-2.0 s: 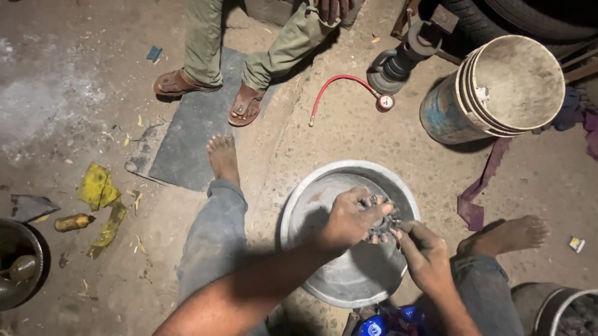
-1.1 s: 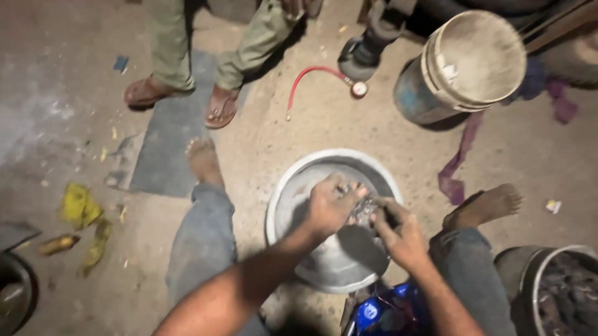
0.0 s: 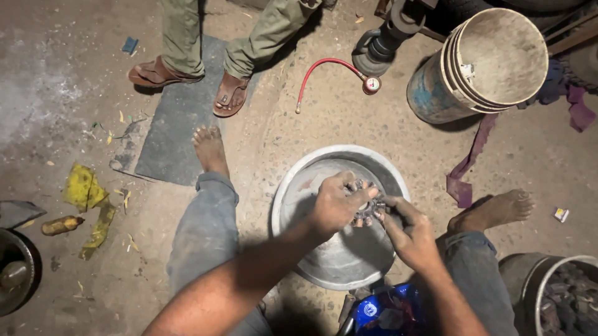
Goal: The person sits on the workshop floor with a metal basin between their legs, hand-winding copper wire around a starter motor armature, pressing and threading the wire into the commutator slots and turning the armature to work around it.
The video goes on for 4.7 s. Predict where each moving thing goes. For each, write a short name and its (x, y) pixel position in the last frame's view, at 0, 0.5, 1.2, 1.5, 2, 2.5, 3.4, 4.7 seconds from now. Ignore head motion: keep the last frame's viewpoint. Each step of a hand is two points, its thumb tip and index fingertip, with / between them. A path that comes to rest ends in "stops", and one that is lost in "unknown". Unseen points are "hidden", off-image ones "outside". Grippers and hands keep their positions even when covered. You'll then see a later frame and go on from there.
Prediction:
round copper-wound armature: (362, 203) (363, 199) (362, 207) (367, 208) (366, 209) (371, 204) (371, 200) (359, 189)
thin copper wire strand: (380, 209) (383, 214) (383, 227) (388, 213) (388, 216) (393, 222) (397, 210) (384, 212)
left hand: (373, 190)/(368, 190) (372, 188)/(369, 187) (378, 197)/(374, 195) (377, 194)/(373, 196) (380, 196)/(375, 198) (380, 193)/(377, 192) (379, 188)/(373, 188) (372, 183)/(357, 181)
right hand: (382, 215)/(381, 202) (387, 214)/(386, 210) (401, 208)/(405, 197) (392, 216)/(391, 208) (393, 216)/(389, 209) (399, 222)/(395, 218) (401, 215)/(399, 208) (404, 214)/(398, 206)

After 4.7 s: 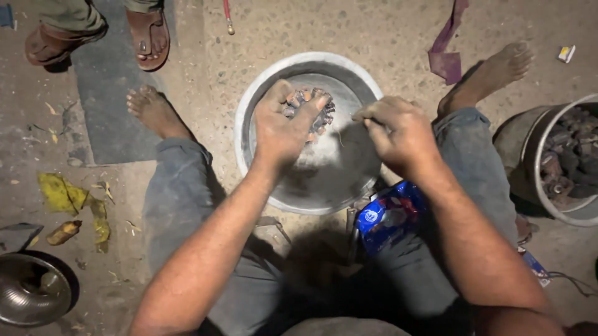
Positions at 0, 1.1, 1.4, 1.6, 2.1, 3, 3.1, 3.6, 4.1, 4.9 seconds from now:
round copper-wound armature: (309, 112) (314, 119) (323, 124) (311, 114) (320, 123) (314, 114) (315, 118) (305, 113) (315, 118) (310, 113)
left hand: (321, 100)/(305, 103) (321, 102)/(309, 98) (332, 109)/(323, 103) (315, 97)/(305, 91) (327, 106)/(319, 100) (318, 99)/(303, 88) (327, 101)/(311, 91) (314, 93)/(302, 95) (319, 101)/(312, 93) (315, 93)/(310, 91)
right hand: (365, 122)/(357, 115) (361, 125)/(356, 107) (359, 111)/(355, 108) (356, 121)/(352, 116) (367, 121)/(362, 104) (364, 122)/(361, 125) (375, 111)/(371, 114) (367, 119)/(359, 107) (364, 113)/(358, 113) (349, 123)/(344, 116)

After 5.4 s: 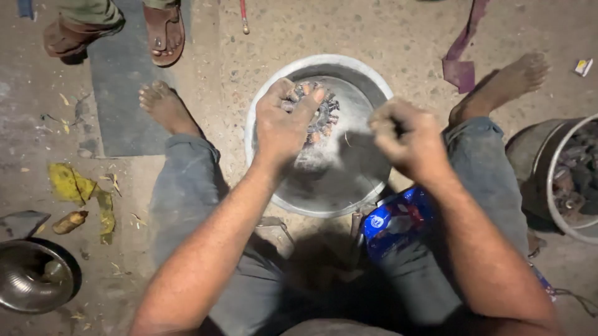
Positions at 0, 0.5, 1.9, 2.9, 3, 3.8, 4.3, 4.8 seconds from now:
round copper-wound armature: (312, 111) (329, 127) (339, 96) (338, 95) (338, 98) (330, 97) (349, 107) (343, 107)
thin copper wire strand: (349, 133) hidden (367, 97) (372, 90) (366, 100) (362, 99) (373, 104) (366, 112)
left hand: (322, 96)/(308, 95) (343, 118)/(336, 115) (341, 77)/(336, 84) (345, 74)/(334, 87) (347, 75)/(333, 90) (340, 76)/(328, 88) (358, 91)/(348, 96) (351, 91)/(344, 94)
right hand: (380, 124)/(376, 126) (367, 132)/(363, 117) (369, 98)/(366, 91) (383, 99)/(377, 87) (376, 104)/(372, 92) (377, 109)/(375, 84) (383, 93)/(380, 84) (378, 97)/(375, 88)

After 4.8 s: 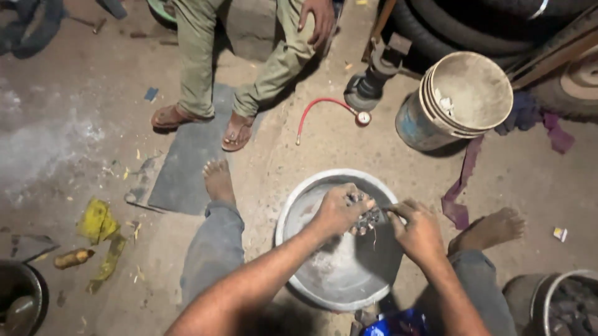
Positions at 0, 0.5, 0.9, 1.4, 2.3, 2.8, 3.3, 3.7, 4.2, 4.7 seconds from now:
round copper-wound armature: (362, 214) (353, 201) (357, 207) (354, 209) (345, 220) (339, 222) (337, 220) (367, 203) (372, 209) (364, 204)
thin copper wire strand: (379, 222) (373, 217) (381, 210) (372, 229) (367, 221) (374, 216) (381, 211) (387, 207) (389, 211) (382, 209)
left hand: (370, 203)/(364, 205) (362, 188)/(355, 194) (366, 194)/(357, 198) (359, 199)/(353, 202) (354, 202)/(349, 200) (350, 207)/(341, 212) (351, 206)/(343, 209) (379, 195)/(367, 198) (385, 201)/(367, 201) (377, 196)/(360, 198)
right hand: (390, 213)/(388, 206) (380, 221)/(378, 212) (396, 208)/(392, 203) (384, 218)/(381, 214) (378, 213)/(377, 210) (380, 242)/(384, 224) outside (392, 218)/(390, 205) (392, 215)/(391, 210) (391, 221)/(388, 200)

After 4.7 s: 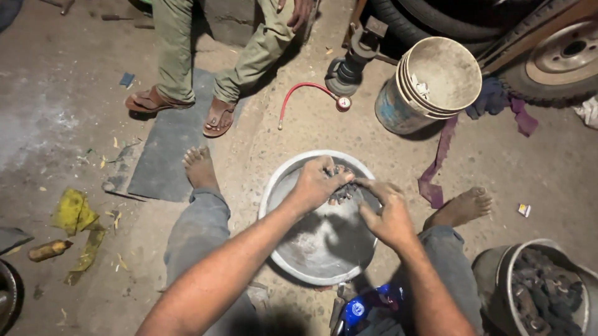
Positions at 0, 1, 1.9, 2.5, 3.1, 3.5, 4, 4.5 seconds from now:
round copper-wound armature: (337, 184) (352, 190) (342, 180) (338, 178) (341, 184) (337, 205) (331, 177) (327, 201)
thin copper wire strand: (354, 189) (367, 196) (361, 191) (369, 193) (374, 194) (381, 192) (412, 187) (390, 189)
left hand: (350, 176)/(334, 179) (359, 181)/(356, 178) (353, 172)/(340, 175) (348, 166)/(338, 168) (348, 173)/(343, 171) (356, 204)/(346, 199) (344, 169)/(335, 170) (341, 199)/(330, 191)
right hand: (362, 200)/(360, 179) (373, 197)/(371, 191) (367, 199)/(367, 188) (378, 197)/(378, 191) (385, 196)/(384, 192) (396, 187)/(397, 182) (422, 187)/(424, 184) (406, 189)/(407, 185)

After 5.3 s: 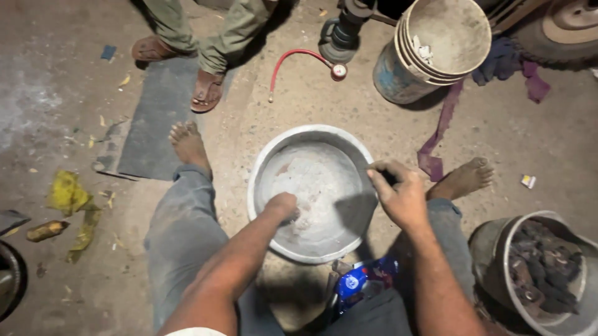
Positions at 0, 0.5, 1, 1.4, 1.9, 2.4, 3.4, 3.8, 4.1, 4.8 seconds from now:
round copper-wound armature: (291, 213) (287, 197) stops
thin copper wire strand: (363, 170) (363, 170) (374, 166) (371, 166) (366, 170) (353, 158) (350, 169) (352, 178) (316, 134) (325, 152)
left hand: (298, 212)/(295, 208) (351, 170)/(348, 177) (353, 168)/(361, 170) (361, 164)/(367, 170) (355, 160)/(364, 164) (346, 146)/(356, 153) (344, 157)/(356, 162) (345, 178)/(346, 181) (337, 135)/(339, 135) (326, 138)/(330, 134)
right hand: (371, 173)/(372, 169) (376, 171)/(378, 164) (380, 168)/(381, 162) (369, 169)/(367, 166) (359, 175)/(359, 160) (350, 175)/(349, 182) (350, 178)/(348, 179) (371, 165)/(370, 171) (318, 189)/(320, 199) (342, 190)/(342, 192)

